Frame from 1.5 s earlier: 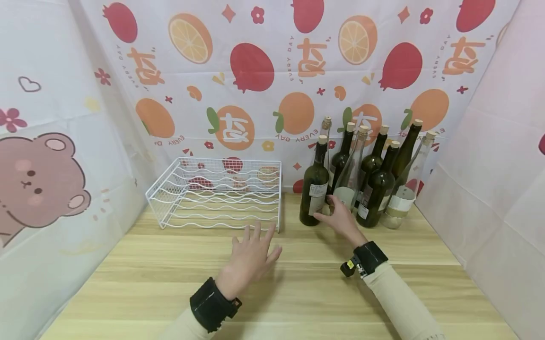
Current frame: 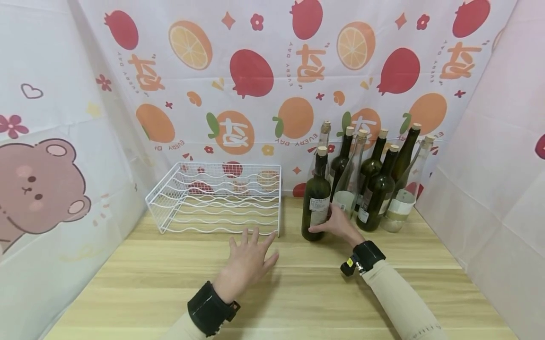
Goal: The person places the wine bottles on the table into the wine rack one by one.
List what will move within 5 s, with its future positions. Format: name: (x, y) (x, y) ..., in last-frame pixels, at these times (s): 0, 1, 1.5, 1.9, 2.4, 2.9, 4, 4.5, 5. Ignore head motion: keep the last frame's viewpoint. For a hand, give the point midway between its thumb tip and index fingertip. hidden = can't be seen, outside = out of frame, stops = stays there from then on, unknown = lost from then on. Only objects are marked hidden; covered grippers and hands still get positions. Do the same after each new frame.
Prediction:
dark green wine bottle with white label: (317, 200) (312, 214) (302, 225) (297, 230) (290, 241) (283, 248) (274, 254) (267, 251) (258, 248)
right hand: (299, 217) (306, 229) (306, 236) (306, 237) (302, 241) (296, 245) (286, 249) (283, 249) (292, 244)

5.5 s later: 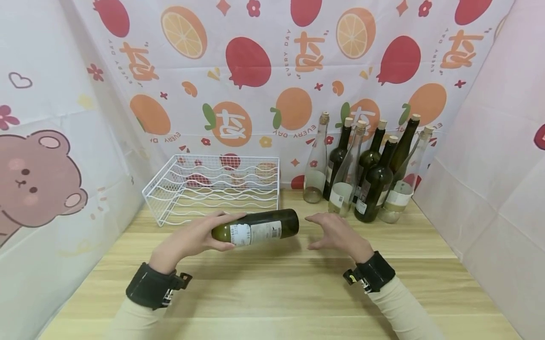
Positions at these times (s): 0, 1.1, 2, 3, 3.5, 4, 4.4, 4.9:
dark green wine bottle with white label: (241, 231) (220, 227) (220, 218) (217, 215) (211, 213) (204, 210) (197, 209) (190, 207)
left hand: (226, 233) (204, 226) (200, 219) (198, 215) (192, 213) (184, 212) (177, 211) (170, 209)

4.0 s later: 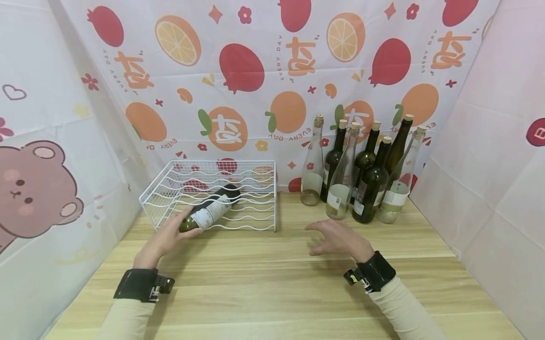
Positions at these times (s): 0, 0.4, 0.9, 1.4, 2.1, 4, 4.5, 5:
dark green wine bottle with white label: (201, 215) (194, 214) (187, 212) (182, 211) (180, 209) (177, 211) stops
left hand: (181, 217) (174, 217) (167, 215) (163, 215) (161, 215) (143, 228) (143, 235) (146, 234)

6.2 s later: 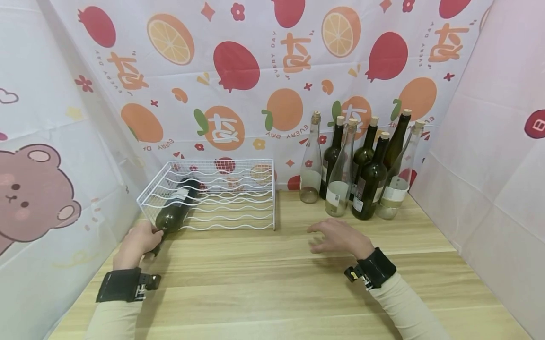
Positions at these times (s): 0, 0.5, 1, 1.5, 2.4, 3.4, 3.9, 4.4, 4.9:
clear glass wine bottle with pale label: (341, 174) (341, 174) (341, 174) (341, 174) (340, 175) (331, 178) (329, 182) (313, 193) (291, 222)
left hand: (143, 239) (144, 236) (144, 237) (148, 228) (180, 227) (186, 226) (188, 226) (189, 225) (192, 227)

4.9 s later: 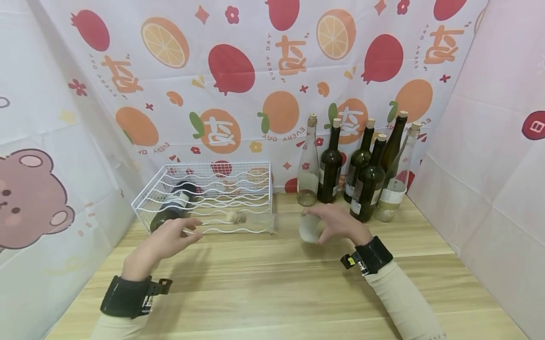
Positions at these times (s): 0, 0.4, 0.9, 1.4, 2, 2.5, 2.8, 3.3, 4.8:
clear glass wine bottle with pale label: (287, 225) (270, 249) (267, 256) (263, 260) (261, 261) (256, 263) (251, 261) (242, 255) (213, 234)
left hand: (187, 231) (198, 234) (225, 256) (239, 255) (245, 259) (241, 261) (235, 261) (223, 255) (192, 239)
right hand: (296, 230) (287, 241) (280, 247) (276, 252) (276, 256) (269, 259) (271, 259) (283, 251) (288, 258)

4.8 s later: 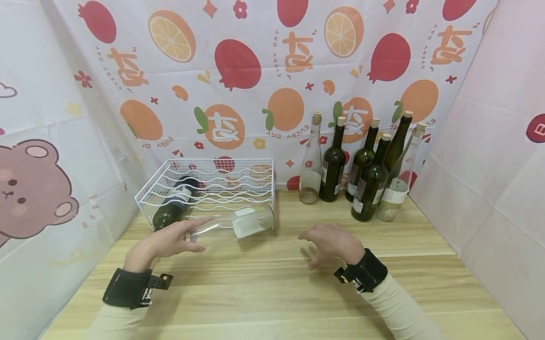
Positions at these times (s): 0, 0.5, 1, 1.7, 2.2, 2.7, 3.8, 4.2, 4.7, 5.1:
clear glass wine bottle with pale label: (216, 230) (217, 224) (213, 220) (215, 221) (206, 217) (199, 214) stops
left hand: (195, 234) (197, 227) (193, 224) (194, 223) (187, 220) (179, 218) (177, 220) (179, 219) (178, 220) (175, 222)
right hand: (290, 255) (290, 253) (291, 252) (291, 252) (292, 252) (292, 251) (292, 248) stops

